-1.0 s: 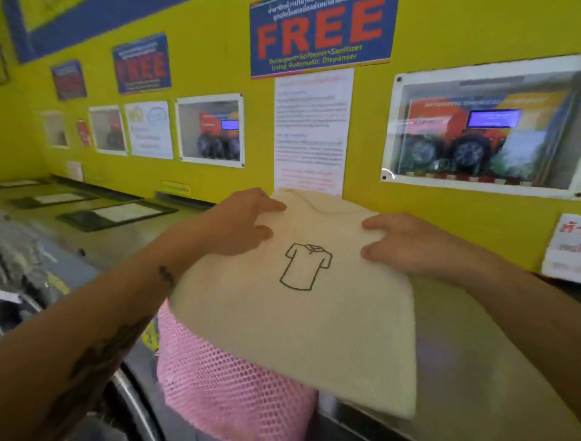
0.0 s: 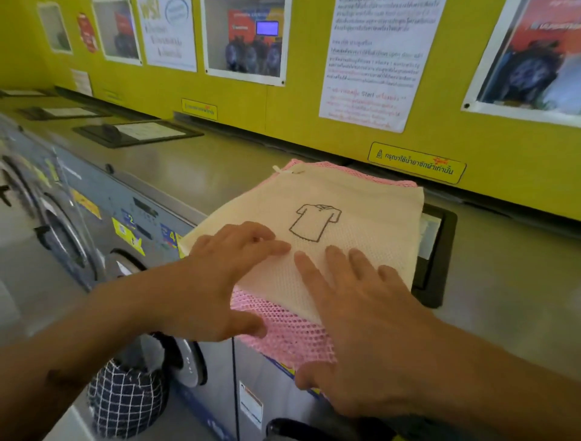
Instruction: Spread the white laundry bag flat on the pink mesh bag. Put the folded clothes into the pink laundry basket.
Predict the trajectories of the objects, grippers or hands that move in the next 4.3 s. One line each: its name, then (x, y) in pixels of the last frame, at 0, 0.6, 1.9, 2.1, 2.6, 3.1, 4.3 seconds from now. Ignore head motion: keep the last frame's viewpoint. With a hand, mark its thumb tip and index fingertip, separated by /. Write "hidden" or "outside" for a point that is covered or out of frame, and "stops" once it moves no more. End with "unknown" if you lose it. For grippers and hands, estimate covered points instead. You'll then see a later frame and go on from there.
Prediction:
white laundry bag with shirt drawing: (313, 236) (315, 241) hidden hidden (383, 228) (375, 227) hidden
pink mesh bag: (286, 329) (313, 332) (343, 188) (337, 190) (338, 195) (333, 195) (244, 290)
left hand: (268, 330)/(288, 238) (286, 313)/(274, 257) (328, 119)/(330, 111) (337, 180)/(310, 169) (307, 161)/(304, 149) (310, 164)/(295, 160) (176, 272)/(164, 198)
right hand: (287, 371)/(295, 243) (335, 344)/(335, 276) (395, 152)/(402, 136) (375, 143)/(368, 133) (377, 185)/(373, 178) (360, 178)/(356, 162) (303, 299)/(286, 219)

